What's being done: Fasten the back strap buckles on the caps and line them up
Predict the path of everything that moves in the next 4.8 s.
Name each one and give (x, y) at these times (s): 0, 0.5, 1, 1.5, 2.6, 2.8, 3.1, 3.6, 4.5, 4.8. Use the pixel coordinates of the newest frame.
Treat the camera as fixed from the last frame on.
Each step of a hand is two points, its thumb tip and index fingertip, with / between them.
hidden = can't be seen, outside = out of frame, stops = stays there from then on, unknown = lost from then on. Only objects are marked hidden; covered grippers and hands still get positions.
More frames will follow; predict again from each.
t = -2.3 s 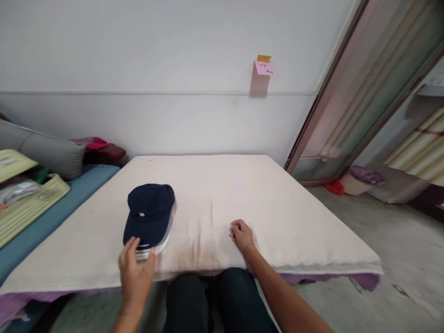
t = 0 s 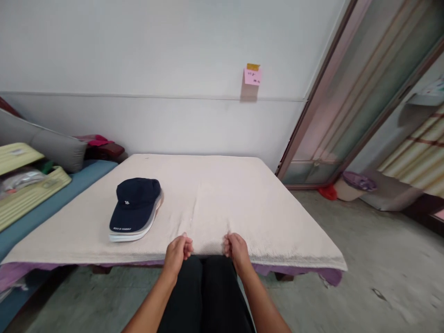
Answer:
navy baseball cap: (135, 203) (135, 203) (135, 203) (135, 203) (136, 199) (139, 193) (168, 196) (212, 247) (199, 282) (201, 245)
left hand: (185, 231)/(192, 243) (171, 201)/(190, 233) (173, 202)/(192, 235) (174, 238)/(174, 240) (121, 218)/(125, 218) (133, 209)/(131, 209) (163, 226)/(161, 228) (190, 292)/(191, 278) (175, 239)/(184, 250) (177, 237)/(174, 223)
right hand: (229, 229)/(226, 238) (259, 193)/(234, 220) (260, 195)/(234, 222) (212, 242)/(210, 245) (211, 251)/(206, 251) (210, 251)/(204, 251) (208, 245)/(205, 248) (240, 239)/(239, 229) unknown

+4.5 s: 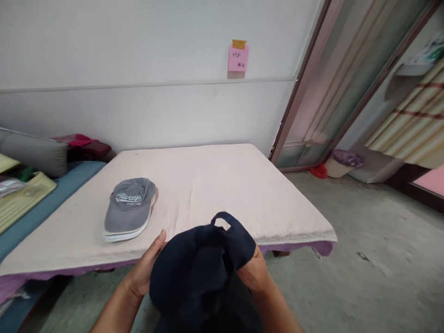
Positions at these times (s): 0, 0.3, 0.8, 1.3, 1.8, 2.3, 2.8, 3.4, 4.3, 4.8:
navy baseball cap: (198, 271) (194, 234) (202, 252) (207, 264) (208, 261) (210, 256) (208, 253) (208, 256) (205, 256) (204, 256)
left hand: (170, 234)/(180, 243) (170, 232)/(167, 218) (183, 251)/(185, 245) (194, 248)/(197, 251) (195, 248)/(196, 250) (194, 247)/(196, 245) (193, 247)/(196, 244) (197, 249)/(198, 248) stops

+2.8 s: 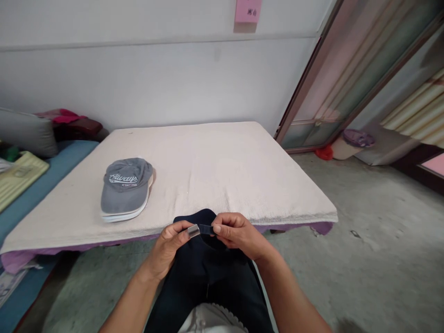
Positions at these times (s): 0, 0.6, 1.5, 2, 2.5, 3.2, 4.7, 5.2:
navy baseball cap: (207, 252) (206, 256) (204, 256) (203, 257) (202, 255) (203, 256) (201, 260) (199, 261)
left hand: (191, 231)/(195, 228) (195, 234)/(197, 231) (193, 234)/(197, 234) (193, 233)/(196, 235) (192, 231)/(194, 231) (191, 233)/(191, 229) (194, 240)/(192, 239) (183, 220)/(193, 242)
right hand: (216, 226)/(218, 234) (213, 233)/(211, 239) (207, 233)/(208, 238) (204, 234)/(208, 240) (206, 231)/(200, 224) (210, 227)/(205, 220) (203, 236)/(200, 232) (197, 239)/(199, 235)

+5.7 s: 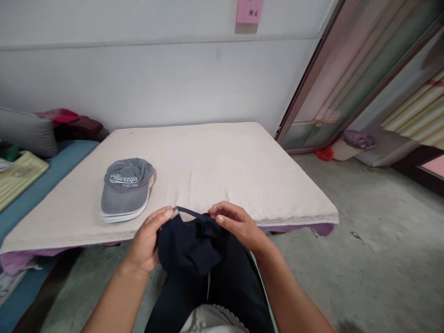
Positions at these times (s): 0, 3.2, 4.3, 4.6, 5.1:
navy baseball cap: (191, 245) (261, 147) stops
gray cap with white lettering: (127, 185) (127, 185) (128, 185) (129, 184) (149, 169)
left hand: (174, 211)/(174, 212) (138, 219)/(136, 217) (116, 205)/(109, 209) (120, 200)/(110, 205) (144, 177)/(143, 169)
right hand: (215, 218)/(211, 217) (271, 173)/(273, 168) (263, 181)/(263, 179) (263, 179)/(264, 179) (249, 175)/(250, 177)

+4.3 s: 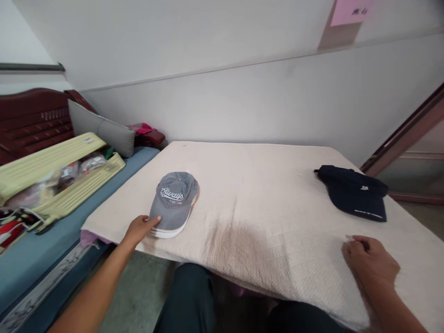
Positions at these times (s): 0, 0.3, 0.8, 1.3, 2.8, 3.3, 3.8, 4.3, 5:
gray cap with white lettering: (173, 200) (175, 199) (197, 191) (263, 262) (263, 273) stops
left hand: (160, 218)/(154, 220) (164, 215)/(155, 217) (192, 203)/(191, 191) (239, 262)/(255, 255) (254, 232)/(262, 245) (254, 231)/(259, 240) (256, 233)/(264, 243) (258, 238)/(262, 249) (259, 240)/(261, 252)
right hand: (350, 243)/(352, 240) (352, 240)/(352, 239) (329, 230)/(329, 232) (282, 219)/(277, 216) (272, 232)/(270, 239) (269, 229)/(270, 239) (266, 234)/(267, 242) (265, 238)/(268, 248) (265, 239)/(262, 241)

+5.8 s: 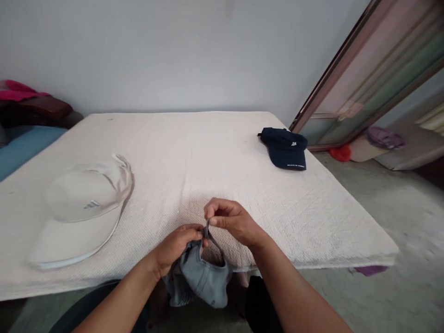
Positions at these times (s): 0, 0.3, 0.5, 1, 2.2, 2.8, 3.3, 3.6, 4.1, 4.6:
left hand: (204, 236)/(208, 242) (200, 229)/(207, 227) (203, 232)/(206, 242) (205, 228)/(207, 237) (208, 231)/(202, 229) (205, 228)/(201, 227) stops
right hand: (210, 219)/(212, 218) (219, 208)/(220, 206) (215, 207)/(215, 204) (208, 222)/(206, 217) (209, 227)/(207, 227) (209, 225)/(204, 226) (209, 224)/(204, 225) stops

